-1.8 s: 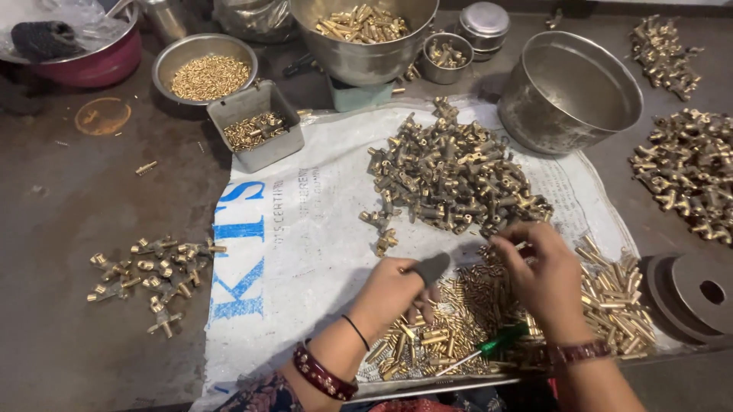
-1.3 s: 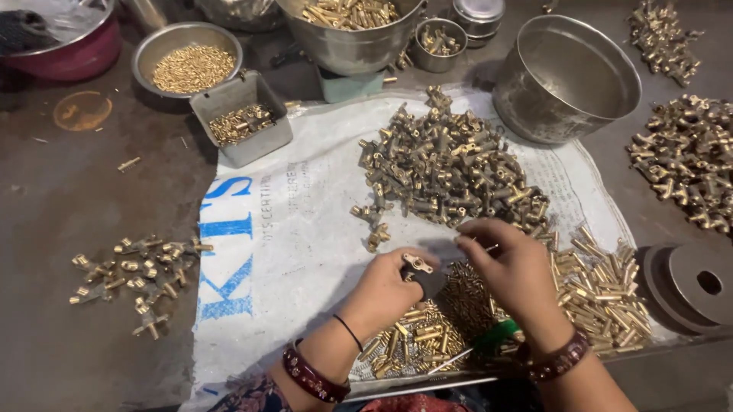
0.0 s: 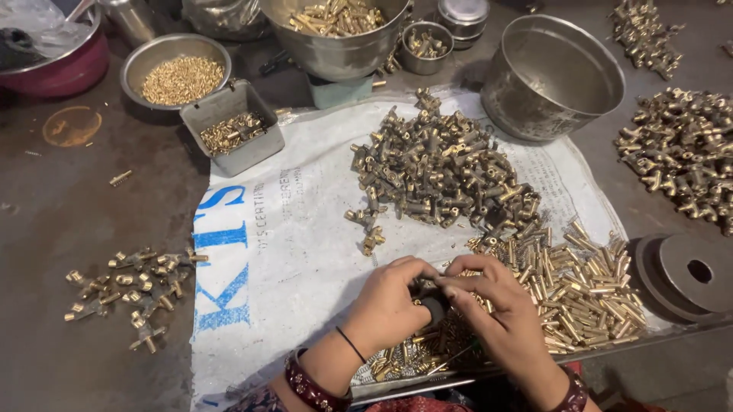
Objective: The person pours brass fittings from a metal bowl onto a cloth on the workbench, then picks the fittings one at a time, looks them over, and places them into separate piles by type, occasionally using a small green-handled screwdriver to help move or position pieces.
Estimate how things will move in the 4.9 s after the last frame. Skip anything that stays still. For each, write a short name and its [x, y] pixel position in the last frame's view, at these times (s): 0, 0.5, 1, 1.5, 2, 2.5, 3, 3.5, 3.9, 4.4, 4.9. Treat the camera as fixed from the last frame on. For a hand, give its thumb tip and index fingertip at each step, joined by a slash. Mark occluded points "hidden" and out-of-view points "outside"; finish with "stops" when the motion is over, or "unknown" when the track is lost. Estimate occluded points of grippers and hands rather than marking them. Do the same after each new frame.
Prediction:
brass valve fittings (small handful): [426, 286] [414, 273] [433, 285] [437, 296] [444, 294] [410, 285] [412, 291] [414, 316] [411, 292] [398, 259] [429, 280]
left hand: [428, 301]/[435, 277] [424, 288]/[438, 268] [444, 307]/[450, 291] [438, 317]/[448, 296] [455, 319]/[463, 310] [419, 261]/[433, 282] [408, 255]/[427, 289] [426, 274]/[436, 298] [423, 269]/[431, 290] [412, 257]/[420, 257] [433, 296]/[440, 275]
right hand: [463, 288]/[460, 276] [524, 285]/[522, 267] [463, 277]/[455, 269] [467, 301]/[453, 287] [469, 295]/[459, 281] [479, 264]/[476, 249] [447, 273]/[448, 261] [442, 308]/[443, 293] [481, 257]/[493, 244] [440, 306]/[441, 293] [463, 278]/[463, 263]

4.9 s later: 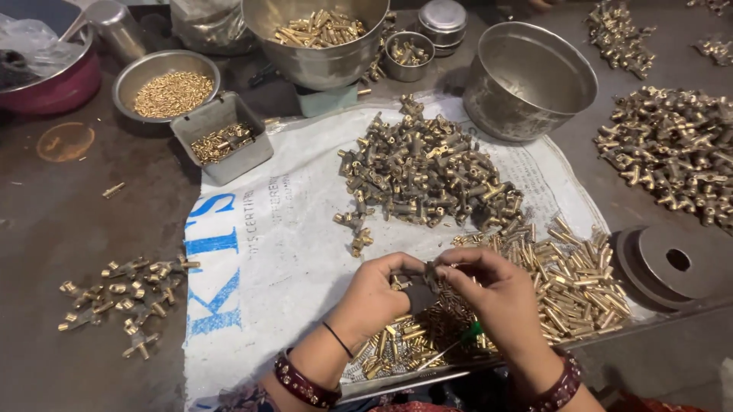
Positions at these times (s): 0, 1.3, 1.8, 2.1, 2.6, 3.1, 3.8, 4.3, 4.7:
brass valve fittings (small handful): [417, 277] [415, 282] [424, 305] [404, 294] [396, 277] [395, 298] [396, 279] [393, 288] [397, 287]
left hand: [421, 293]/[427, 272] [420, 300]/[434, 284] [436, 305]/[441, 303] [418, 277]/[429, 285] [395, 244]/[415, 264] [399, 254]/[417, 271] [400, 248]/[415, 271] [398, 246]/[415, 276] [391, 256]/[408, 267]
right hand: [448, 272]/[448, 258] [455, 273]/[445, 262] [443, 291]/[437, 282] [455, 247]/[454, 238] [444, 253]/[446, 244] [421, 286]/[422, 272] [458, 248]/[455, 241] [450, 249]/[454, 243] [422, 281]/[422, 267]

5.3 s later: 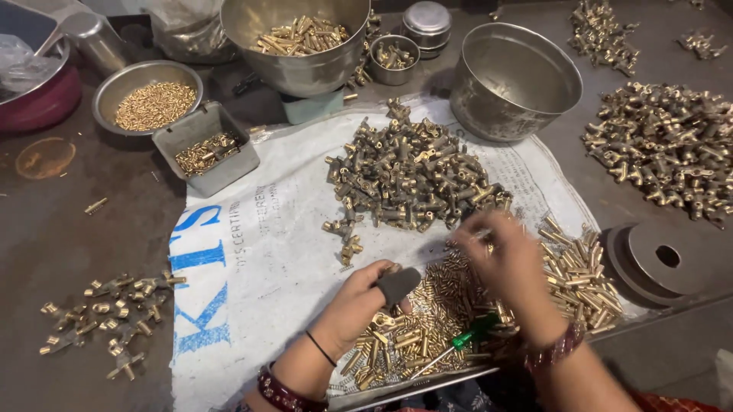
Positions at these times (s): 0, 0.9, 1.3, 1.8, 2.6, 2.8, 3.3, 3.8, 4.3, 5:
brass valve fittings (small handful): [392, 278] [373, 261] [397, 281] [397, 285] [400, 286] [403, 285] [403, 292] [411, 295] [382, 283] [388, 303]
left hand: [399, 279]/[411, 285] [389, 270]/[399, 257] [410, 292]/[412, 280] [408, 300]/[417, 280] [409, 301]/[418, 285] [410, 301]/[415, 286] [421, 308]/[421, 293] [413, 289]/[423, 293] [382, 259]/[399, 274] [391, 266]/[406, 277]
right hand: [449, 247]/[456, 239] [549, 223]/[551, 212] [544, 211]/[556, 210] [416, 283]/[415, 270] [472, 254]/[469, 242] [434, 273]/[425, 262] [431, 283]/[428, 277] [440, 272]/[439, 261] [432, 275]/[433, 264] [405, 290]/[410, 277]

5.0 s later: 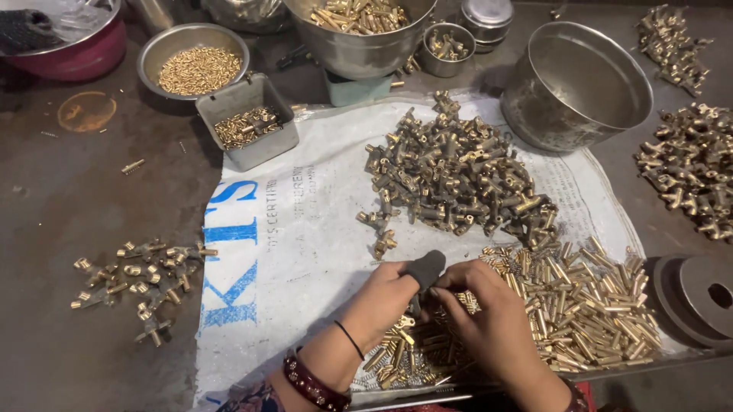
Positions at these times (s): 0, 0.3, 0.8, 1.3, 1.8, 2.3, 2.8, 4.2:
brass valve fittings (small handful): [417, 302] [367, 255] [173, 228] stops
dark brass valve fitting: [371, 219] [371, 219] [359, 208] [345, 196] [382, 296] [411, 350] [409, 342] [407, 327]
left hand: [425, 264]/[438, 278] [369, 253]/[380, 242] [352, 233]/[358, 208] [345, 217]/[354, 202] [383, 324]/[405, 293] [431, 378]/[444, 354] [429, 363]/[437, 335] [417, 356]/[438, 333]
right hand: [440, 292]/[448, 280] [483, 300]/[486, 294] [498, 313]/[500, 304] [424, 290]/[419, 274] [435, 294]/[430, 281] [441, 357]/[443, 346] [433, 347]/[439, 342] [493, 297]/[496, 283]

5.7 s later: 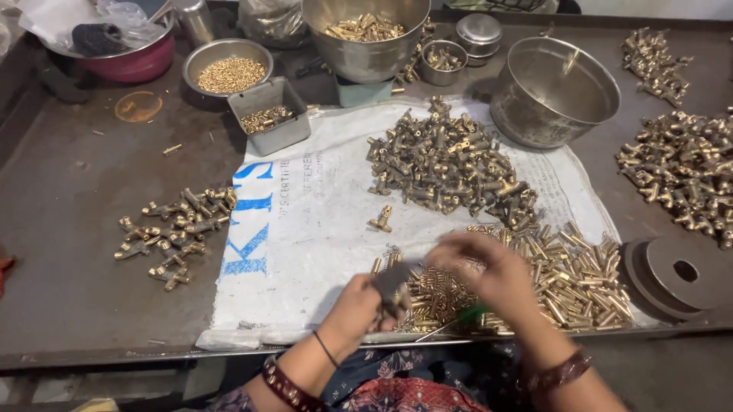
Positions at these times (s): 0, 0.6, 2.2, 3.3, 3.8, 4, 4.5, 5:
dark brass valve fitting: [389, 306] [415, 232] [406, 242] [352, 195] [371, 198] hidden hidden hidden
T-shaped brass valve fitting: [381, 220] [381, 220] [381, 220] [381, 220] [381, 220] [385, 208] [378, 202] [386, 187]
left hand: [398, 283]/[408, 298] [419, 212]/[431, 226] [413, 215]/[420, 232] [346, 171]/[355, 178] [369, 175]/[377, 183] [385, 209]/[376, 193] [376, 188]/[386, 176] [381, 193]/[393, 179]
right hand: [435, 274]/[431, 252] [431, 255]/[437, 248] [628, 249]/[647, 230] unknown

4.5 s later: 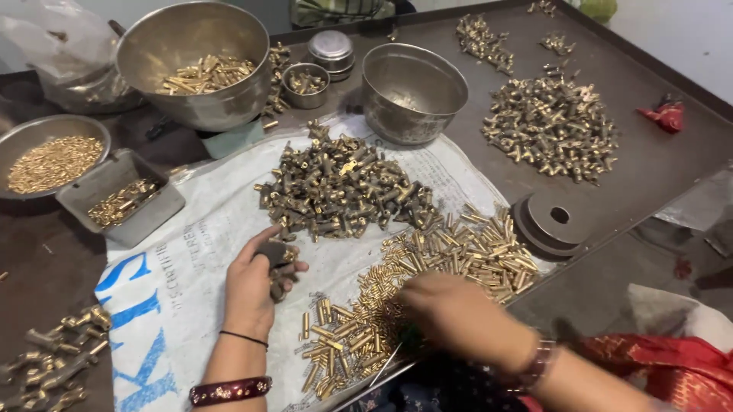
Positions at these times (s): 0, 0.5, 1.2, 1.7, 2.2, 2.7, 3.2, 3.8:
T-shaped brass valve fitting: [286, 256] [289, 237] [352, 283] [355, 290] [306, 262] [339, 279] [350, 281] [365, 289]
left hand: [277, 248]/[284, 229] [283, 252]/[292, 231] [360, 299]/[369, 279] [366, 313]/[380, 294] [328, 268]/[332, 255] [349, 298]/[362, 273] [364, 297]/[373, 283] [367, 310]/[375, 287]
right hand: [425, 313]/[409, 292] [366, 314]/[366, 304] [373, 283]/[373, 271] [374, 288]/[377, 284] [657, 211]/[658, 198] [402, 272]/[403, 261] [386, 270]/[379, 256] [395, 266]/[387, 256]

